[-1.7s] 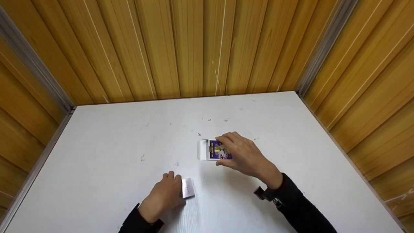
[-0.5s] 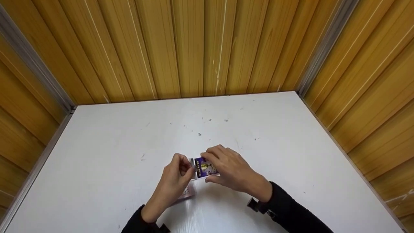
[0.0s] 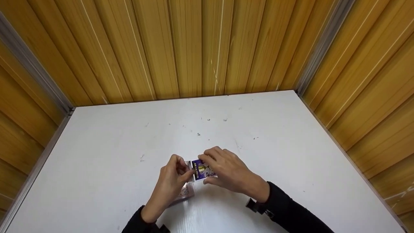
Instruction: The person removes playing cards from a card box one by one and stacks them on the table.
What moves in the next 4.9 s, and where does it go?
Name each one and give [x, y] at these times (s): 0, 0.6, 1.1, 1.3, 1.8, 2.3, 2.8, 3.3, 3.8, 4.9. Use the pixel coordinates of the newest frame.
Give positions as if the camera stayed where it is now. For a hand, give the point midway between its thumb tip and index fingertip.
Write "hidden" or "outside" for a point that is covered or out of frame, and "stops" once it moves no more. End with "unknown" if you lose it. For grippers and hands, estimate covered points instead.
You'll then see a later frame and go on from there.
purple card box: [202, 169] [207, 164] [208, 161] [207, 162] [215, 152] [220, 145] [219, 147] [218, 148] stops
red patterned playing card: hidden [190, 167] [188, 164] [188, 165] [183, 160] [179, 176] [182, 189] stops
left hand: [193, 171] [190, 166] [192, 167] [192, 170] [185, 164] [180, 181] [179, 194] stops
right hand: [204, 173] [207, 168] [209, 165] [208, 165] [216, 156] [221, 150] [221, 151] [219, 152] stops

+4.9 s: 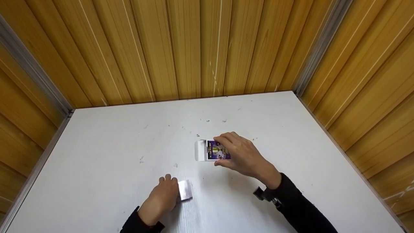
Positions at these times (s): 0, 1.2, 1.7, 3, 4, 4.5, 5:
purple card box: [216, 150] [213, 153] [205, 164] [202, 168] [211, 156] [213, 155] [219, 147]
red patterned playing card: hidden hidden hidden hidden [189, 160] [188, 161] [180, 170]
left hand: [177, 196] [187, 169] [191, 167] [192, 172] [187, 163] [191, 166] [182, 174]
right hand: [217, 154] [214, 157] [206, 167] [203, 172] [213, 160] [214, 158] [220, 151]

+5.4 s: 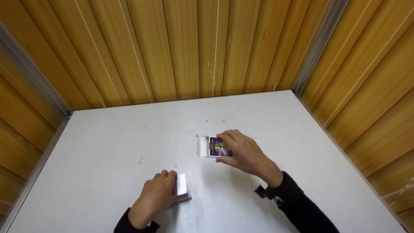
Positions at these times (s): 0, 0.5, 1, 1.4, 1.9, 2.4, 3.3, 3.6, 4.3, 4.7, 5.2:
purple card box: [219, 146] [219, 147] [218, 148] [218, 148] [218, 148] [217, 148] [203, 166] [202, 166] [204, 164] [210, 157] [210, 158]
left hand: [182, 189] [176, 192] [178, 194] [185, 197] [185, 197] [183, 165] [192, 168] [192, 168] [191, 168] [187, 162] [192, 168]
right hand: [220, 151] [219, 152] [219, 152] [219, 152] [219, 152] [218, 153] [205, 169] [204, 170] [206, 168] [212, 161] [211, 161]

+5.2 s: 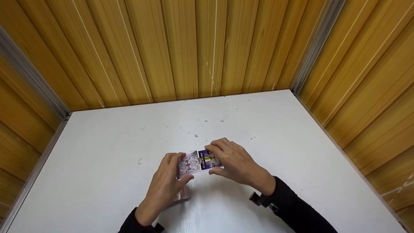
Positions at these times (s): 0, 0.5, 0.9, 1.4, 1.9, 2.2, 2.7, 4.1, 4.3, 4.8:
purple card box: [209, 159] [214, 152] [218, 147] [219, 146] [218, 146] [217, 147] [217, 147] [202, 164] [201, 165] [199, 166]
red patterned playing card: [188, 164] [183, 162] [177, 167] [178, 184] [179, 190] stops
left hand: [192, 169] [185, 165] [179, 172] [178, 188] [176, 193] [177, 196] [178, 194] [191, 168] stops
right hand: [211, 162] [215, 156] [219, 151] [220, 150] [219, 151] [218, 152] [218, 152] [204, 167] [203, 168] [201, 170]

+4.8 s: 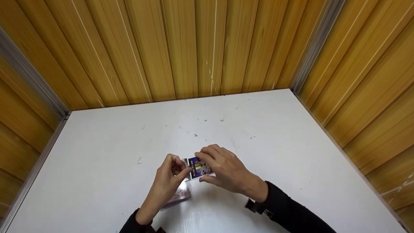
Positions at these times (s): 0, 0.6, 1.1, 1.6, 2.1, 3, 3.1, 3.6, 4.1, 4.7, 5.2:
purple card box: [199, 166] [201, 165] [207, 158] [206, 159] [209, 154] [215, 146] stops
red patterned playing card: hidden [186, 168] [185, 164] [186, 164] [184, 163] [178, 187] [178, 188] [179, 190] stops
left hand: [190, 169] [188, 169] [184, 164] [190, 167] [184, 167] [179, 190] [177, 190] [175, 191] [178, 195] [183, 194] [181, 194]
right hand: [201, 170] [203, 168] [207, 162] [207, 162] [211, 157] [217, 151] stops

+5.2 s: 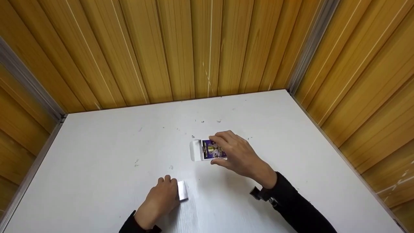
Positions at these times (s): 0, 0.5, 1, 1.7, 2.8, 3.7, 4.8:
purple card box: [212, 150] [212, 148] [207, 154] [198, 165] [200, 162] [203, 159] [216, 144]
red patterned playing card: hidden hidden hidden hidden [184, 166] [183, 164] [171, 176]
left hand: [179, 195] [180, 182] [183, 167] [187, 169] [185, 167] [187, 167] [172, 180]
right hand: [214, 152] [214, 151] [209, 157] [200, 168] [203, 165] [204, 162] [217, 147]

